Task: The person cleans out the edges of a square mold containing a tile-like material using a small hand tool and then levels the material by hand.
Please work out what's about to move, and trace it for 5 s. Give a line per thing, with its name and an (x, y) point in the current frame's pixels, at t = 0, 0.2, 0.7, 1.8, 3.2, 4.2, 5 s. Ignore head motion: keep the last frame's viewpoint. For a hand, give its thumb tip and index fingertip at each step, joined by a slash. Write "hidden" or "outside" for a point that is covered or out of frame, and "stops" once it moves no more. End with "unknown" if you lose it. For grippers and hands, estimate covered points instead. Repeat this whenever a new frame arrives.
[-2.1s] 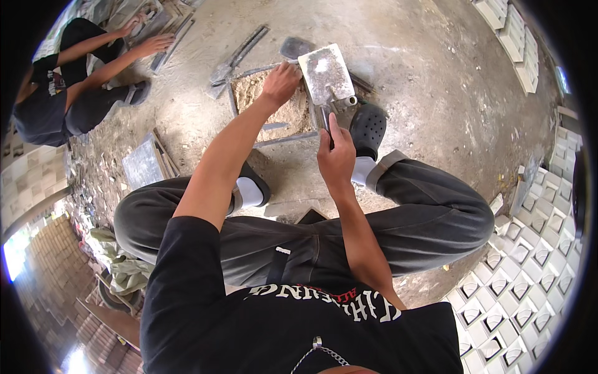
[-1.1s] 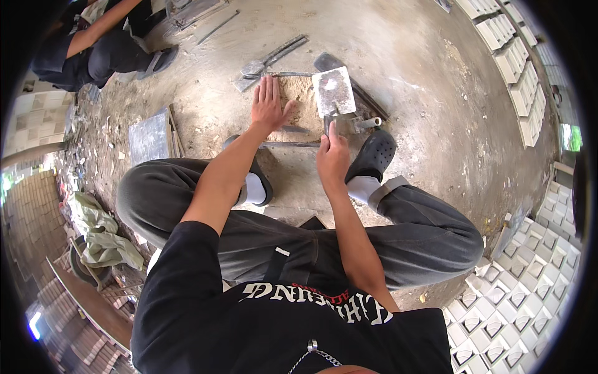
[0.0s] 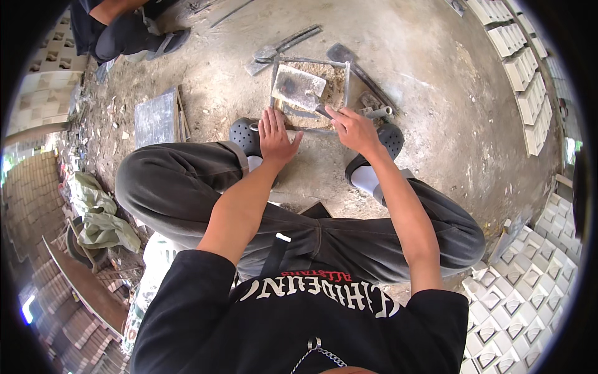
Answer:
rectangular metal trowel with dark handle: (305, 93) (310, 98) (329, 107) (314, 117) (321, 73) (411, 68) (399, 81)
left hand: (301, 133)/(274, 111) (298, 133)/(270, 111) (318, 144)/(297, 113) (304, 147)/(273, 122) (305, 112)/(292, 83) (331, 95)/(324, 65) (335, 101)/(320, 73)
right hand: (336, 123)/(328, 108) (344, 127)/(334, 114) (361, 144)/(353, 131) (358, 153)/(341, 141) (338, 119)/(336, 104) (411, 86)/(418, 83) (405, 92)/(390, 87)

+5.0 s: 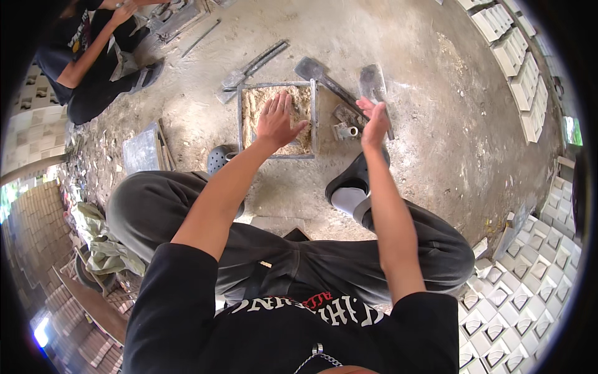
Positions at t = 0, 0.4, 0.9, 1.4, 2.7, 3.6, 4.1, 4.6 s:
metal tamper with pipe handle: (345, 132) (350, 130) (350, 131) (342, 127) (272, 121) (265, 138) (263, 133) (269, 139)
left hand: (305, 122)/(287, 94) (315, 123)/(300, 90) (306, 115)/(289, 87) (287, 117)/(264, 88) (304, 154)/(281, 122) (288, 155)/(239, 136) (285, 160)/(245, 133) unknown
right hand: (378, 103)/(363, 98) (346, 115)/(346, 129) (350, 113)/(346, 129) (363, 92)/(356, 117) (291, 93)/(293, 118) (266, 121)/(278, 135) (270, 119)/(271, 129) (277, 128)/(285, 140)

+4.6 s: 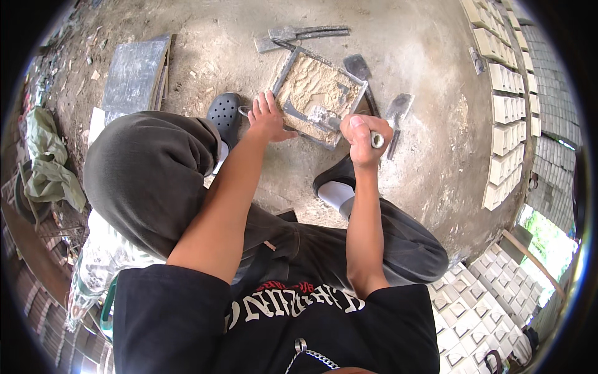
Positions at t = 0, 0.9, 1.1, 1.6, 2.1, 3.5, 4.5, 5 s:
metal tamper with pipe handle: (338, 124) (330, 112) (332, 109) (329, 109) (327, 106) (321, 107) (317, 105) (315, 105)
right hand: (355, 121)/(352, 134) (338, 105)/(335, 118) (351, 103)/(347, 119) (346, 105)/(342, 118) (337, 97)/(339, 116) (333, 93)/(334, 111) (328, 90)/(326, 106) (325, 92)/(322, 108)

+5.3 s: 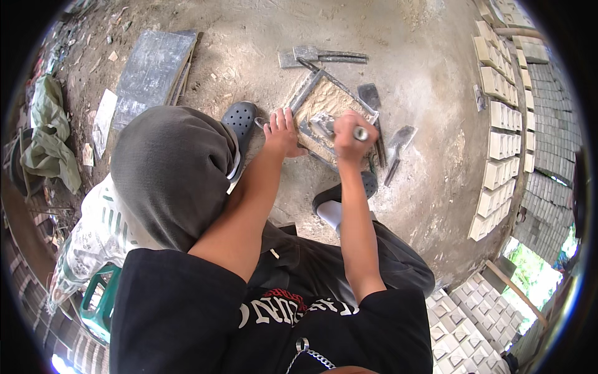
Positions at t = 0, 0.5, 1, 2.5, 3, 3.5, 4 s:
right hand: (347, 113)/(342, 130) (343, 110)/(338, 124) (345, 103)/(341, 120) (354, 104)/(349, 123) (353, 97)/(345, 112) (344, 99)/(338, 115) (338, 102)/(330, 112)

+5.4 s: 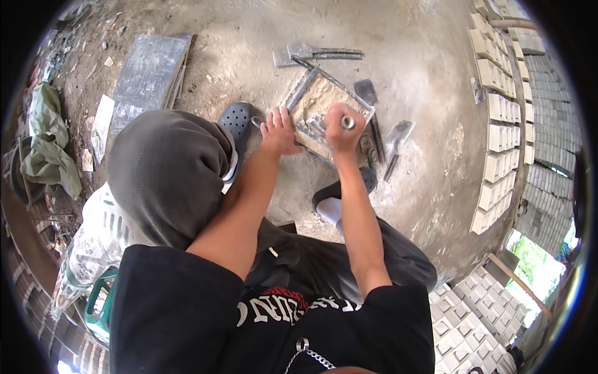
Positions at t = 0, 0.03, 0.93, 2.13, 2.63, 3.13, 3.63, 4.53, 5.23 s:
metal tamper with pipe handle: (326, 123) (328, 119) (333, 122) (328, 113) (346, 124) (343, 125) (346, 132) (350, 128) (344, 135)
right hand: (334, 101)/(332, 114) (337, 101)/(334, 114) (345, 94)/(340, 113) (335, 97)/(335, 113) (355, 109)/(349, 125) (345, 111)/(343, 128) (347, 118)/(341, 134) (354, 120)/(354, 137) (337, 123)/(334, 134)

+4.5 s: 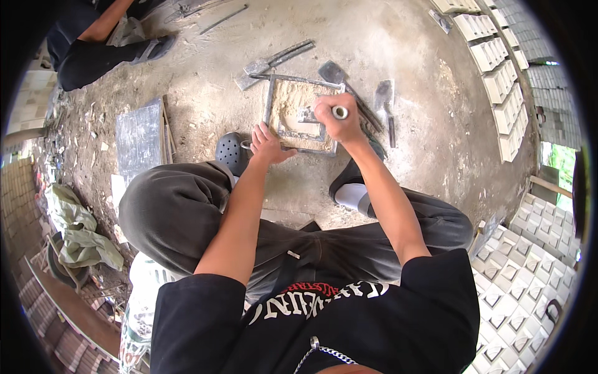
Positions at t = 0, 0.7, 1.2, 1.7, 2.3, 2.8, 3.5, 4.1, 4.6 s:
metal tamper with pipe handle: (317, 115) (318, 124) (323, 119) (323, 112) (324, 124) (326, 124) (323, 118) (321, 124) (321, 119)
right hand: (315, 106)/(325, 121) (305, 115)/(308, 127) (331, 95)/(328, 108) (334, 85)/(330, 103) (330, 101)/(326, 116) (334, 103)/(332, 120) (337, 99)/(335, 115) (330, 108)/(328, 121) (328, 101)/(327, 118)

